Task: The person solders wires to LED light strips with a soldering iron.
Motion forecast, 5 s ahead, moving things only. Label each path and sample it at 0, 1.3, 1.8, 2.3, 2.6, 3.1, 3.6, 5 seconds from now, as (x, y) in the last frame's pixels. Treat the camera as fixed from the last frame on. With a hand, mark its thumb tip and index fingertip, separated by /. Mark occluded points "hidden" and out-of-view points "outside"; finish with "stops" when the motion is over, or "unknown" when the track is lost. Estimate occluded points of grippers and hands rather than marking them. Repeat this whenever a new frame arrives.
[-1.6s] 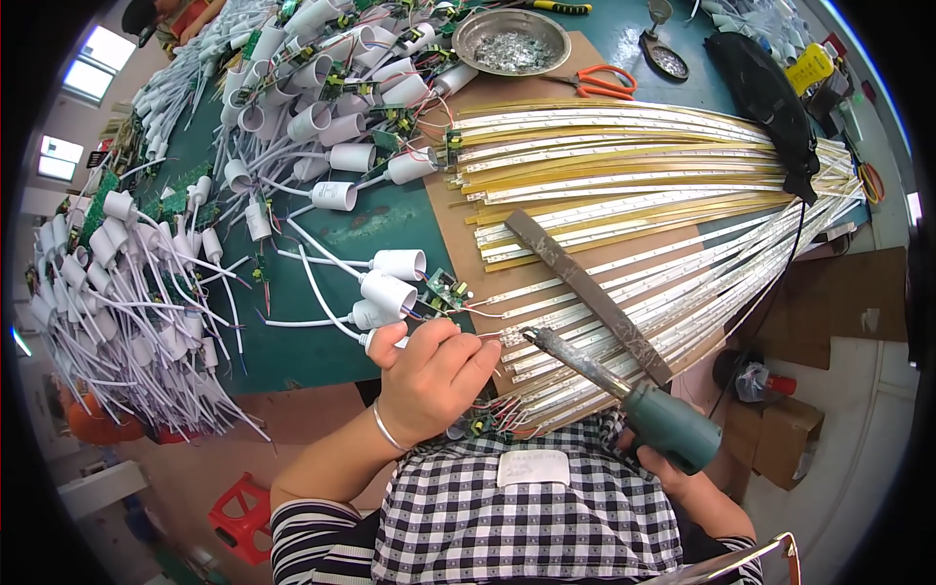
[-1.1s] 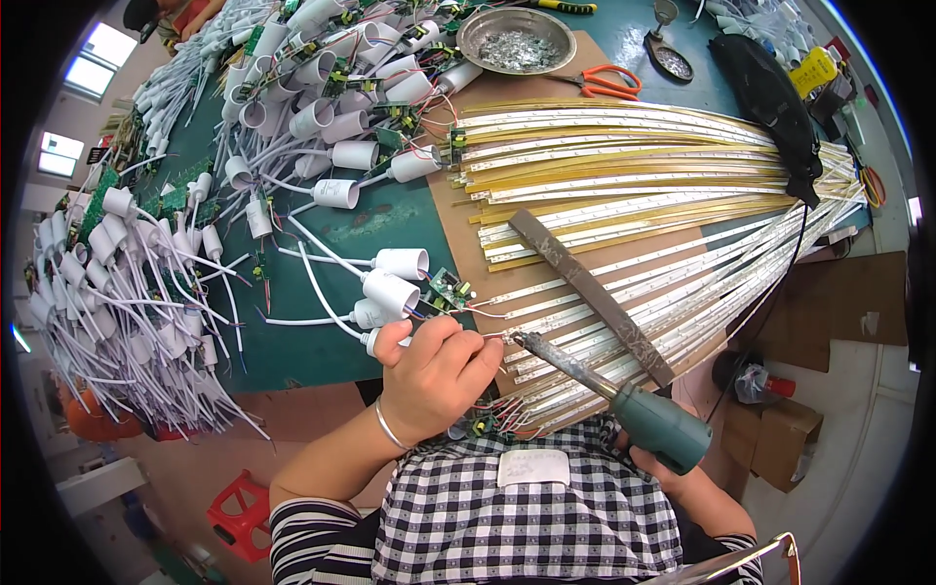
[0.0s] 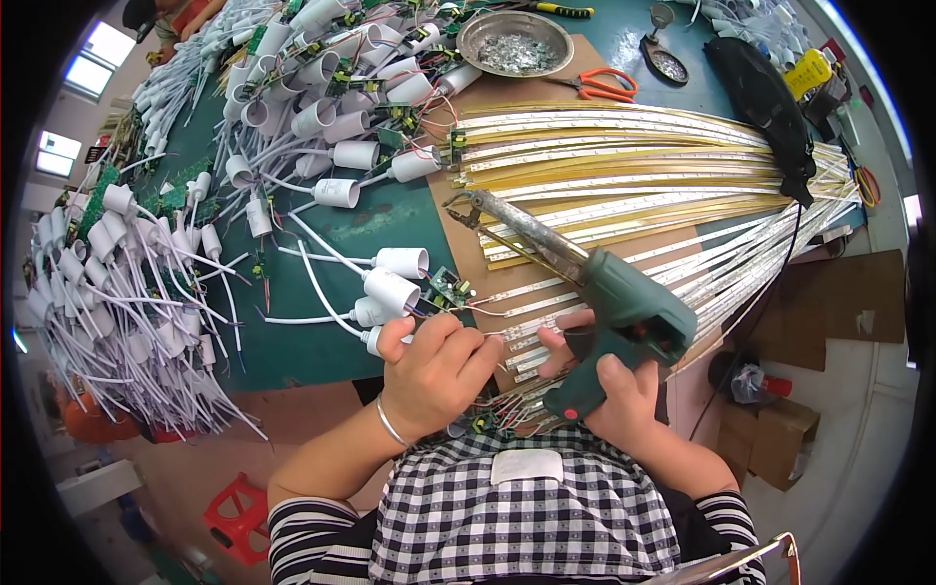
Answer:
green soldering gun: (622, 304) (652, 425) (642, 423) (643, 424) (644, 425) (664, 426) (656, 423) (656, 422)
right hand: (603, 361)/(579, 303) (624, 440)/(619, 424) (622, 432)/(615, 426) (622, 440)/(616, 424) (621, 439)/(614, 422) (632, 444)/(624, 424) stops

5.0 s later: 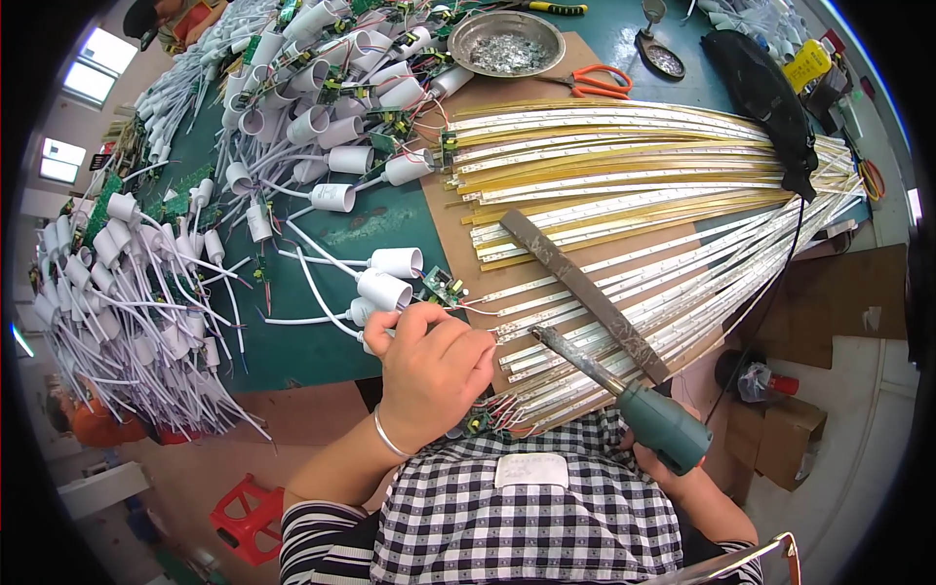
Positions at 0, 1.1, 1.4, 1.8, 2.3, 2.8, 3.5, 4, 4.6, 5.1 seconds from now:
right hand: (629, 442)/(621, 426) (618, 446)/(617, 414) (622, 442)/(619, 416) (631, 442)/(625, 424) (631, 444)/(624, 427) (632, 443)/(625, 426) (616, 445)/(615, 416) (639, 434)/(636, 404) (624, 446)/(618, 424) (619, 445)/(618, 412)

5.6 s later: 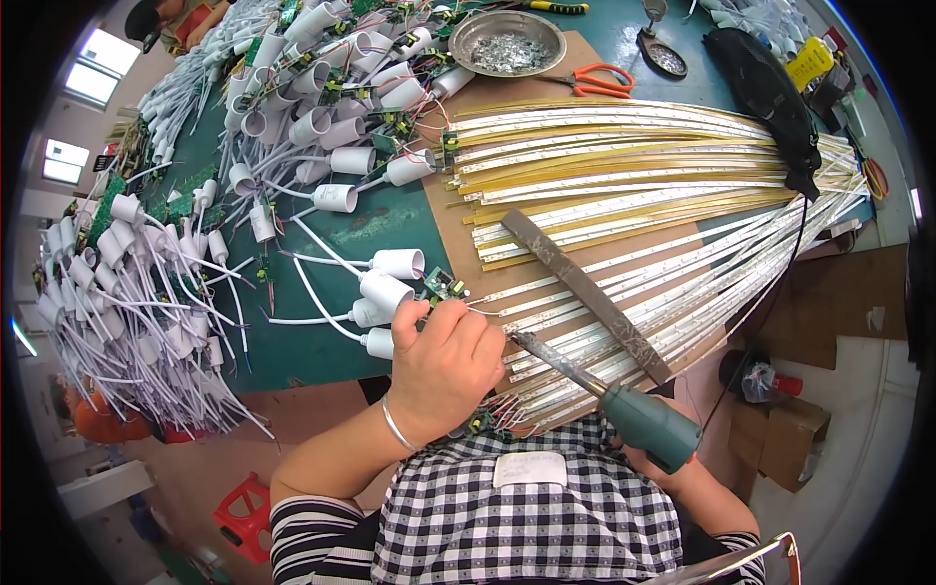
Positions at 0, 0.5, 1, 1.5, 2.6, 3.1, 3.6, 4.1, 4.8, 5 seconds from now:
green soldering gun: (642, 421) (700, 402) (772, 96) (845, 212) (791, 281) (770, 296) (765, 301) (758, 297) stops
white lamp socket with circuit board: (263, 222) (263, 222) (263, 222) (263, 222) (258, 205) (347, 196) (315, 198) (285, 201) stops
left hand: (488, 348)/(490, 344) (492, 348)/(488, 342) (492, 341)/(490, 334) (497, 344)/(493, 340) (264, 225)/(258, 216) (338, 178)/(343, 172) (361, 204)/(359, 195) (352, 248)/(352, 235) stops
right hand: (619, 442)/(618, 410) (667, 420)/(666, 394) (760, 111)/(768, 111) (825, 242)/(810, 210) (775, 315)/(765, 276) (750, 333)/(736, 293) (740, 339)/(730, 298) (733, 339)/(723, 296) stops

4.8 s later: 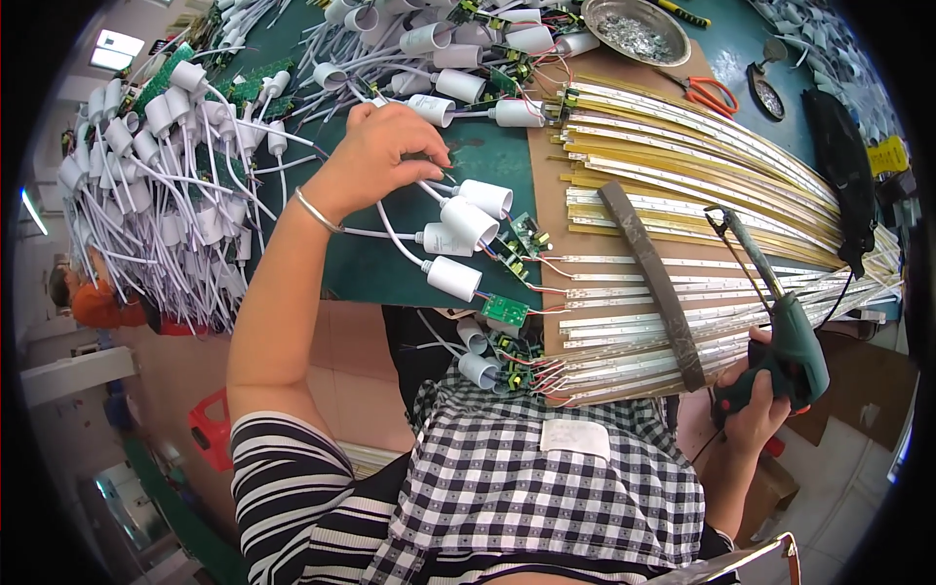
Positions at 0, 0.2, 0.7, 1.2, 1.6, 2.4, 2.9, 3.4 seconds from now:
green soldering gun: (793, 344) (790, 344) (783, 362) (757, 380) (722, 408) (680, 416) (670, 416) (678, 418)
white lamp socket with circuit board: (377, 105) (377, 106) (405, 171) (444, 259) stops
left hand: (433, 172)/(434, 165) (434, 168)/(435, 162) (396, 88)/(401, 90) (534, 326)/(550, 311) (529, 333)/(549, 320) (533, 329)/(555, 312) stops
right hand: (762, 370)/(762, 331) (762, 373)/(760, 333) (752, 391)/(760, 346) (720, 409)/(733, 363) (684, 441)/(695, 386) (649, 442)/(649, 416) stops

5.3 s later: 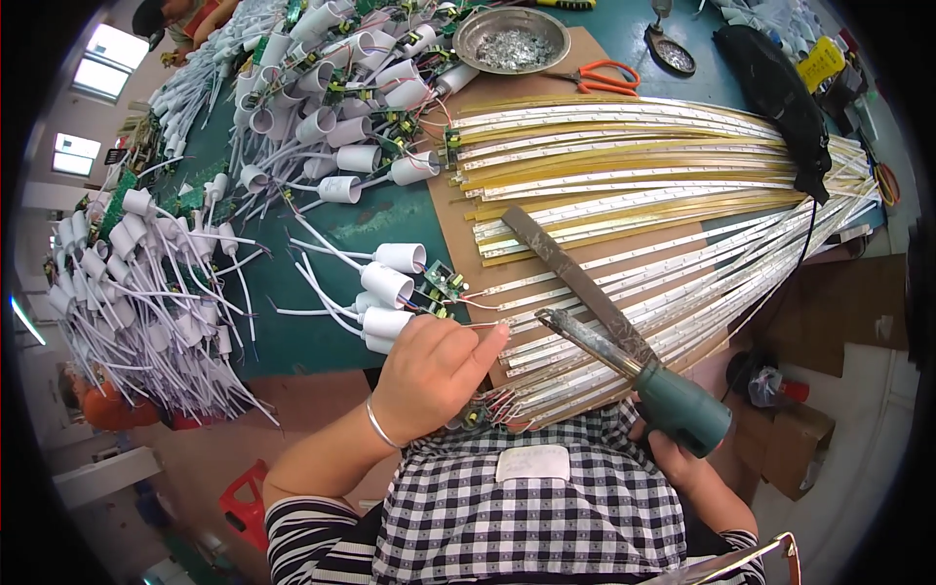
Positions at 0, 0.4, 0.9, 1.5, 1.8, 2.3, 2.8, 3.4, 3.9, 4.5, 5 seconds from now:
green soldering gun: (676, 404) (670, 404) (666, 403) (638, 415) (635, 416) (638, 423) (660, 420) (655, 417) stops
left hand: (472, 360)/(497, 337) (476, 351)/(486, 334) (474, 350)/(490, 334) (478, 347)/(488, 335) (481, 347)/(489, 335) (483, 347)/(487, 338) (481, 347)/(489, 335) (475, 347)/(488, 334) (479, 345)/(482, 336) (486, 345)/(495, 321) (487, 334)/(488, 327)
right hand: (646, 431)/(638, 408) (641, 432)/(634, 410) (635, 433)/(630, 411) (617, 430)/(614, 410) (610, 434)/(607, 412) (613, 434)/(611, 412) (627, 430)/(625, 407) (631, 435)/(626, 413) (627, 434)/(623, 405) stops

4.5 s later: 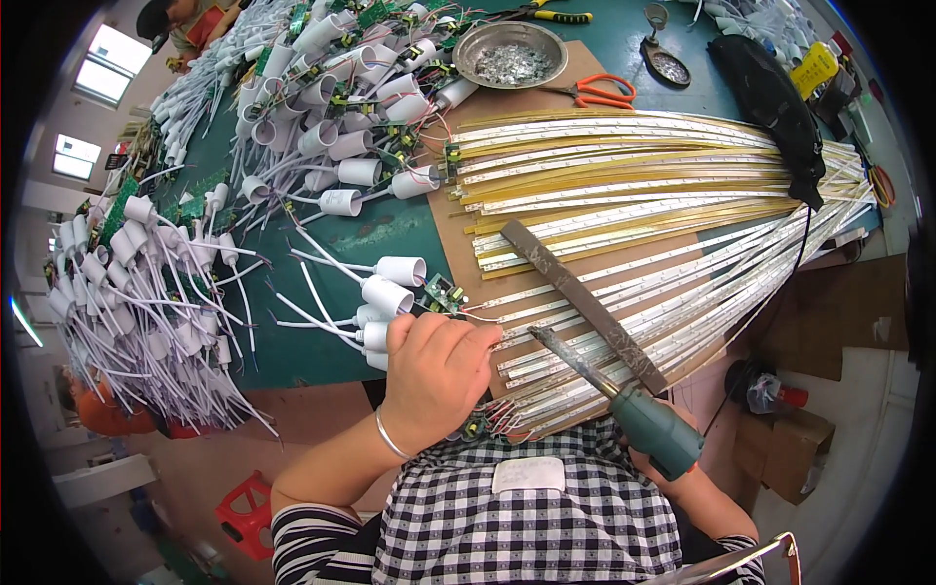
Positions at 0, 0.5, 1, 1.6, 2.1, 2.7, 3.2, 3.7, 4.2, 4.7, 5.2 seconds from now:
green soldering gun: (651, 424) (649, 423) (653, 425) (636, 424) (679, 414) (686, 407) (691, 407) (692, 409) (691, 406) (692, 403) (682, 408)
white lamp socket with circuit board: (351, 143) (351, 143) (351, 143) (351, 143) (351, 143) (351, 143) (351, 143) (323, 164) (294, 187) (264, 213) hidden
left hand: (486, 357)/(496, 333) (488, 347)/(489, 339) (490, 345)/(487, 338) (487, 344)/(487, 342) (493, 344)/(493, 339) (494, 346)/(494, 338) (417, 219)/(423, 197) (408, 179)/(416, 165) (341, 159)/(344, 143) (253, 145)/(254, 130) (480, 382)/(486, 374)
right hand: (626, 439)/(621, 414) (628, 437)/(623, 412) (624, 441)/(620, 417) (614, 441)/(608, 419) (641, 426)/(634, 405) (646, 431)/(642, 404) (650, 438)/(652, 385) (649, 439)/(653, 384) (655, 433)/(649, 384) (655, 436)/(646, 388) (647, 442)/(641, 393)

